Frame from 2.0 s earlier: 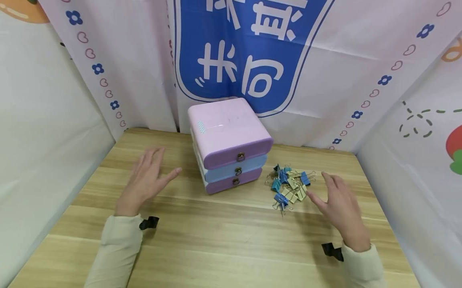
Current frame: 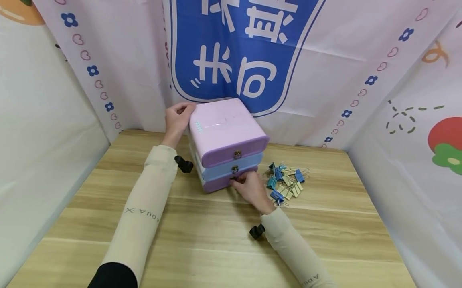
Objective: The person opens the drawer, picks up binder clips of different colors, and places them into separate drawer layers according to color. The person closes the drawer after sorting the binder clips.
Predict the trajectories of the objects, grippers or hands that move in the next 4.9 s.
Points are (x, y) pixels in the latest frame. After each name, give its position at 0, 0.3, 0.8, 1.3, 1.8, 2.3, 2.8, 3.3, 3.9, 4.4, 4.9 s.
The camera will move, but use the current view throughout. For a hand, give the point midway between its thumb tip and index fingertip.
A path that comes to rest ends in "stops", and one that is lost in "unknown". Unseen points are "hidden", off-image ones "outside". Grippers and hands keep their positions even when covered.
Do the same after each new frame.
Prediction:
purple bottom drawer: (229, 181) (228, 181) (228, 181) (229, 182) (232, 185) (234, 190) (237, 194) stops
right hand: (227, 185) (226, 185) (226, 185) (228, 187) (230, 192) (234, 203) (240, 213) (243, 217) (273, 203) stops

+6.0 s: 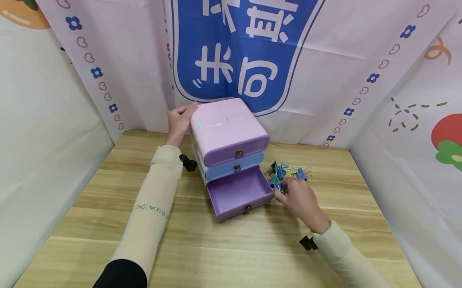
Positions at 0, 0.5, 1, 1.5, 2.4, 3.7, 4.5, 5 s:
small blue binder clip: (281, 187) (267, 182) (254, 182) (247, 193) stops
right hand: (272, 191) (259, 185) (246, 184) (243, 185) (263, 176) (272, 195) (273, 197) (278, 193)

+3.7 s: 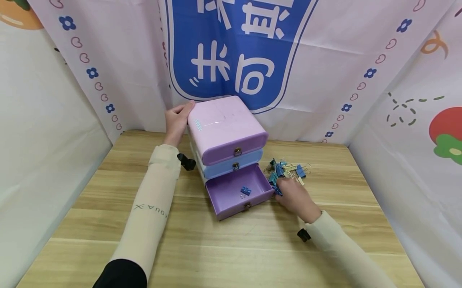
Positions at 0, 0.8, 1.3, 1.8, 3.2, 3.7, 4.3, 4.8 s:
blue binder clip: (279, 192) (279, 192) (281, 188) (283, 176) (252, 185) stops
right hand: (271, 193) (272, 194) (277, 190) (277, 180) (241, 174) (250, 173) (273, 164) (272, 168)

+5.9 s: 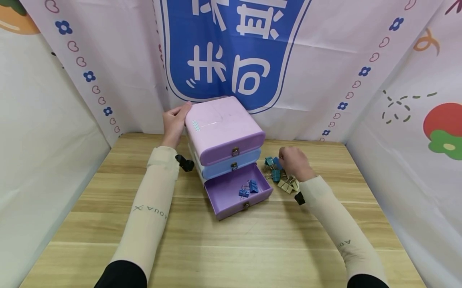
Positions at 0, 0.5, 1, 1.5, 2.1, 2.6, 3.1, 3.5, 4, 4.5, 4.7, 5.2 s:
blue binder clip: (276, 162) (280, 156) (277, 154) (268, 166) (249, 179) (232, 185) (226, 195) stops
right hand: (273, 160) (277, 153) (274, 151) (265, 162) (246, 177) (228, 181) (221, 183) (229, 183) (249, 178) (271, 174) (280, 173) (297, 166)

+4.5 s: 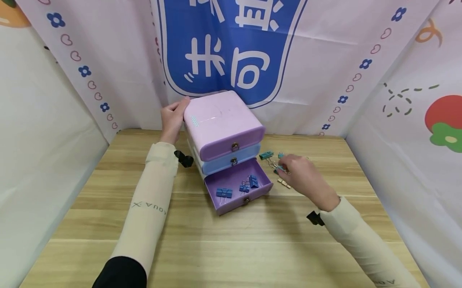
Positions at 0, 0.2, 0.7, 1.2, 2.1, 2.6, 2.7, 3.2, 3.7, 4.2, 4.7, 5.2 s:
blue binder clip: (299, 165) (299, 165) (299, 165) (299, 165) (302, 166) (308, 165) (308, 164) (304, 162) (295, 164) (278, 167) (256, 170) (238, 180)
right hand: (272, 169) (280, 169) (297, 161) (303, 157) (299, 162) (302, 159) (303, 158) (299, 158) (289, 159) (271, 162) (250, 165) (232, 174)

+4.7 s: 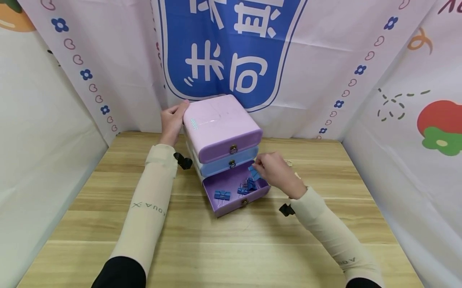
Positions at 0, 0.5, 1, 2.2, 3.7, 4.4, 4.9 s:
purple bottom drawer: (235, 190) (235, 190) (235, 190) (235, 190) (234, 186) (231, 183) (229, 179)
blue binder clip: (254, 172) (236, 182) (231, 185) (228, 182) (228, 182) hidden hidden
right hand: (248, 167) (230, 175) (222, 176) (247, 202) (236, 201) (231, 190) (228, 183)

